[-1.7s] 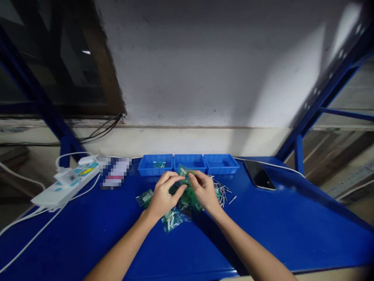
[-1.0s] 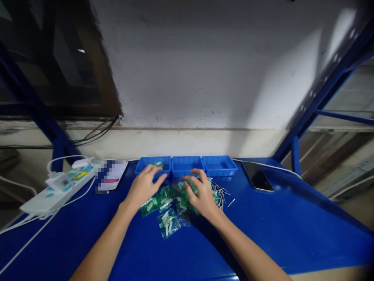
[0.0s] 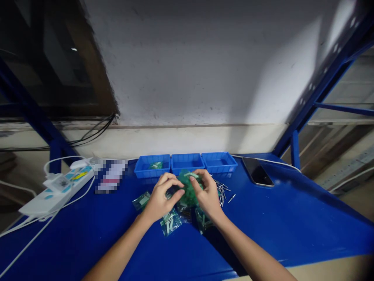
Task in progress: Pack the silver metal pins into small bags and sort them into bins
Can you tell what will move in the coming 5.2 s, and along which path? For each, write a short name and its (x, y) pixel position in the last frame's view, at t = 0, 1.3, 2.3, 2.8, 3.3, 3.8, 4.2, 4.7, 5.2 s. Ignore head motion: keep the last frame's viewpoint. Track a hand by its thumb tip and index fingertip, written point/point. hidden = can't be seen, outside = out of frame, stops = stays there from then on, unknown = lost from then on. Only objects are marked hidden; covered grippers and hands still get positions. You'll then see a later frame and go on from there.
small green bag of pins: (185, 180) (153, 164) hidden hidden hidden hidden hidden hidden hidden
small green bag of pins: hidden hidden (186, 178) (184, 180) (184, 178) (179, 176) (153, 164) hidden hidden
small green bag of pins: hidden (165, 198) (165, 198) (165, 198) (165, 198) (165, 198) (165, 198) (163, 189) (185, 180)
left hand: (180, 189)/(183, 188) (152, 168)/(144, 159) (178, 181)/(178, 178) (174, 176)/(180, 179) (182, 187)/(186, 183) (169, 174)/(172, 172) (159, 181)/(159, 176) (164, 187)/(164, 182) (178, 187)/(181, 187)
right hand: (191, 178)/(191, 176) (194, 182)/(187, 173) (194, 175)/(193, 169) (194, 186)/(187, 187) (190, 177)/(189, 185) (194, 187)/(183, 180) (204, 183)/(198, 192) (190, 191)/(183, 189) (189, 180)/(189, 176)

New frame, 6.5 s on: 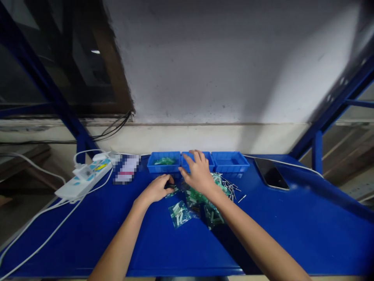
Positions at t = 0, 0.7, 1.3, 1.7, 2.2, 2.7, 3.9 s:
small green bag of pins: (171, 190) (184, 179) (184, 175) (192, 171) (168, 160) (166, 162) hidden
small clear bag of pins: hidden hidden hidden hidden hidden (179, 184) (191, 179)
left hand: (172, 190)/(173, 184) (181, 181)/(183, 185) (181, 174)/(183, 174) (188, 181)/(190, 177) (172, 165)/(169, 158) (177, 187)/(176, 183) (183, 171)/(188, 176)
right hand: (182, 165)/(183, 155) (188, 176)/(184, 176) (191, 183)/(183, 180) (195, 172)/(190, 172) (196, 176)/(191, 171) (193, 178)/(187, 177) (200, 177)/(193, 178)

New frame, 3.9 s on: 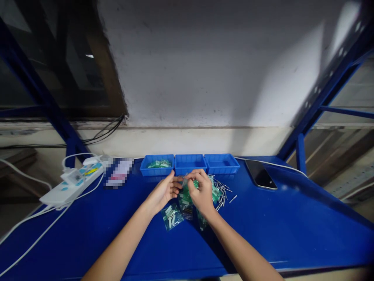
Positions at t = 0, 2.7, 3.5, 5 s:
small clear bag of pins: (183, 181) (200, 158) (188, 164) hidden
small green bag of pins: hidden hidden (172, 175) (212, 150)
left hand: (177, 173)/(182, 178) (162, 166)/(162, 167) (170, 170)/(169, 168) (175, 176)/(176, 170)
right hand: (192, 179)/(185, 179) (202, 163)/(199, 159) (184, 178)/(183, 174) (211, 155)/(209, 152)

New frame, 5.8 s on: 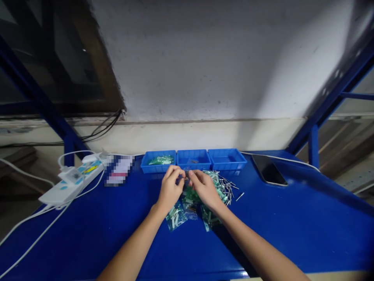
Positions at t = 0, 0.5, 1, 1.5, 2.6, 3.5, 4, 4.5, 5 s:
small clear bag of pins: (186, 176) (185, 174) (187, 170) (191, 163) hidden hidden hidden hidden hidden
small clear bag of pins: hidden hidden hidden (174, 178) (187, 165) (184, 167) (193, 168) (187, 170) (216, 145)
left hand: (181, 177)/(184, 179) (181, 170)/(185, 173) (180, 170)/(182, 169) (174, 177)/(172, 174) (181, 170)/(178, 166) (176, 171)/(178, 169) (189, 177)/(190, 172) (183, 173)/(185, 172) (188, 182)/(184, 178)
right hand: (189, 171)/(186, 177) (191, 179)/(185, 177) (194, 175)/(191, 173) (191, 175)/(187, 169) (195, 166)/(192, 167) (194, 170)/(192, 175) (195, 170)/(196, 165) (193, 169)/(189, 173) (215, 156)/(212, 151)

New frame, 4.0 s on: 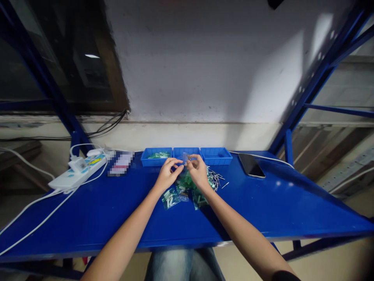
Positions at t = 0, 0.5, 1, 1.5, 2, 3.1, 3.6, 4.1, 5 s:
small clear bag of pins: (186, 159) (181, 161) (204, 138) (187, 157) hidden hidden hidden hidden hidden
small clear bag of pins: hidden hidden hidden (176, 170) (184, 164) (206, 137) (186, 155) hidden hidden
small clear bag of pins: hidden hidden hidden hidden hidden hidden (174, 174) (182, 165) (181, 160)
left hand: (182, 166)/(183, 163) (178, 162)/(179, 162) (182, 173)/(179, 171) (174, 171)/(177, 166) (183, 171)/(187, 171) (178, 169)/(177, 169) (173, 173)/(175, 172) (179, 165)/(181, 165) (175, 159)/(181, 166)
right hand: (187, 161)/(189, 157) (186, 160)/(183, 164) (203, 147)/(201, 143) (185, 166)/(184, 167) (185, 161)/(185, 169) (205, 143)/(203, 138) (184, 165)/(183, 163) (185, 162)/(180, 162) (187, 163)/(183, 160)

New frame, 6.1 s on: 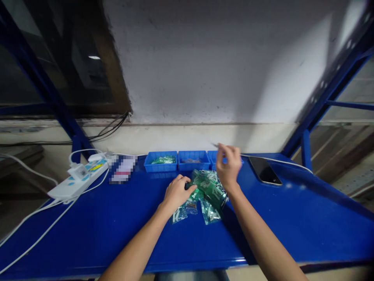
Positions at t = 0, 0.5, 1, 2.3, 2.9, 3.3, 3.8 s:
small clear bag of pins: (216, 146) (192, 161) hidden hidden hidden hidden hidden
small green bag of pins: hidden (187, 182) (184, 164) (185, 169) (181, 174) (189, 173) (184, 169)
left hand: (195, 186)/(191, 182) (189, 178)/(189, 184) (180, 168)/(181, 169) (182, 168)/(185, 167) (180, 164)/(183, 171) (189, 175)/(192, 171) (178, 163)/(186, 172)
right hand: (220, 152)/(217, 145) (192, 172)/(191, 173) (196, 165)/(191, 176) (190, 171)/(185, 177) (193, 177)/(183, 170) (196, 165)/(193, 177) (194, 172)/(188, 167)

